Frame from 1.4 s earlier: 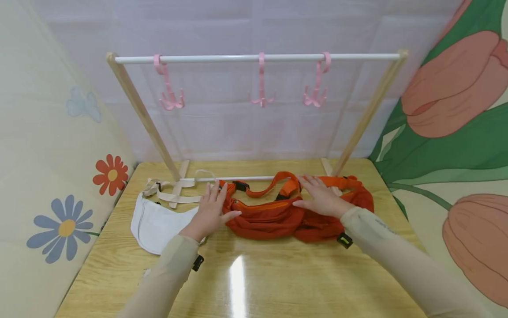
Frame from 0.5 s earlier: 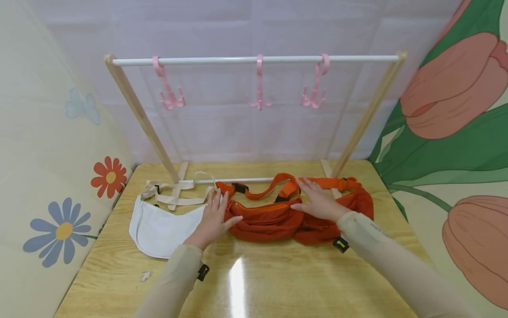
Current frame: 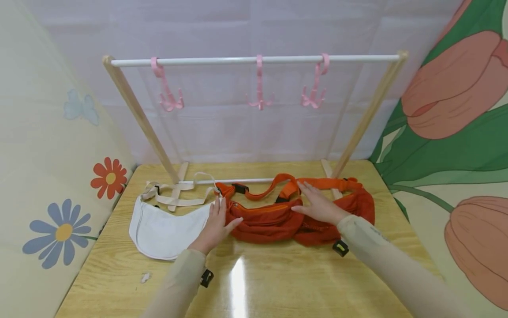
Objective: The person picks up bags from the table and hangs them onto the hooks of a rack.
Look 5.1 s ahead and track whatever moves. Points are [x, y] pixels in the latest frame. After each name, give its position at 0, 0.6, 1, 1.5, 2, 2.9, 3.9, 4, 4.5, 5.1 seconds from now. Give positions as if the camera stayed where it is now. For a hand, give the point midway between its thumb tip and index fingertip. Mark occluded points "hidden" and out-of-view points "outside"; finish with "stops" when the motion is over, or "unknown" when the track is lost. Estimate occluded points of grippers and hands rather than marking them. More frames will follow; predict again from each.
right hand: [297, 195] [298, 196] [297, 197] [297, 199] [298, 202] [307, 202] [309, 199] [308, 198] [307, 198] [316, 191]

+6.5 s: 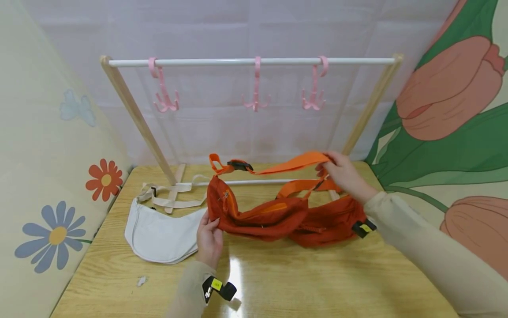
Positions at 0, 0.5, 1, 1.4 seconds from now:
red-orange waist bag: [260, 220] [262, 219] [269, 217] [274, 214]
left hand: [217, 213] [223, 218] [236, 221] [246, 223]
right hand: [321, 156] [316, 146] [306, 133] [298, 126]

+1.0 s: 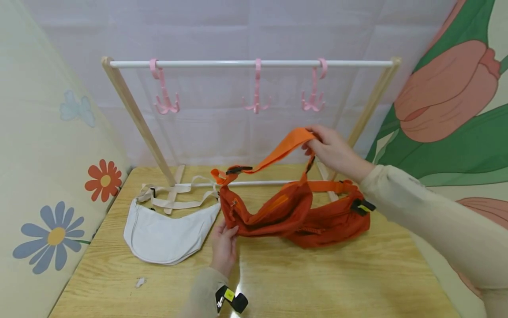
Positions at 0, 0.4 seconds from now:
right hand: [305, 135] [298, 127]

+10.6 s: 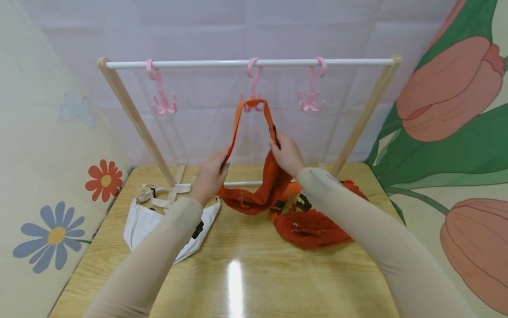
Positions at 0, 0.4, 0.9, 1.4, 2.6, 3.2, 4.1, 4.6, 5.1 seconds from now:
red-orange waist bag: [260, 194] [259, 193] [262, 173] [273, 169] stops
white crescent shoulder bag: [155, 231] [155, 231] [155, 231] [155, 231] [155, 231] [155, 231] [155, 231] [155, 231] [171, 237]
left hand: [229, 156] [225, 158] [227, 160] [224, 171] [219, 192] [214, 202] [207, 228] [201, 229] [199, 225]
right hand: [273, 142] [278, 145] [285, 152] [294, 160] [298, 165] [298, 167] [297, 175] [295, 178] [295, 181]

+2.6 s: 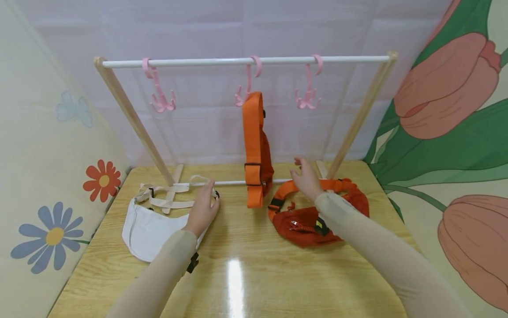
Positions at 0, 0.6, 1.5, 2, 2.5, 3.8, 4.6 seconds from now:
white crescent shoulder bag: [159, 235] [159, 235] [159, 235] [159, 235] [166, 235] [172, 212] [196, 193]
left hand: [217, 191] [212, 201] [205, 227] [199, 228] [198, 224] [179, 203] [180, 197]
right hand: [296, 163] [296, 165] [295, 173] [293, 177] [293, 179] [284, 181] [277, 182]

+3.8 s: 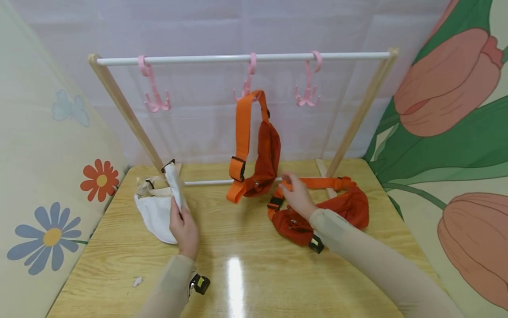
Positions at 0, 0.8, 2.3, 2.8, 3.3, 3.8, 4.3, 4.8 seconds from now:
white crescent shoulder bag: [165, 213] [185, 195] [206, 176] [214, 170] [223, 166] [241, 171] [247, 172] [250, 173]
left hand: [177, 203] [178, 197] [193, 174] [205, 168] [218, 164] [211, 172] [209, 173] [203, 155]
right hand: [283, 180] [276, 181] [241, 194] [242, 192] [252, 186] [265, 181] [274, 182] [280, 181]

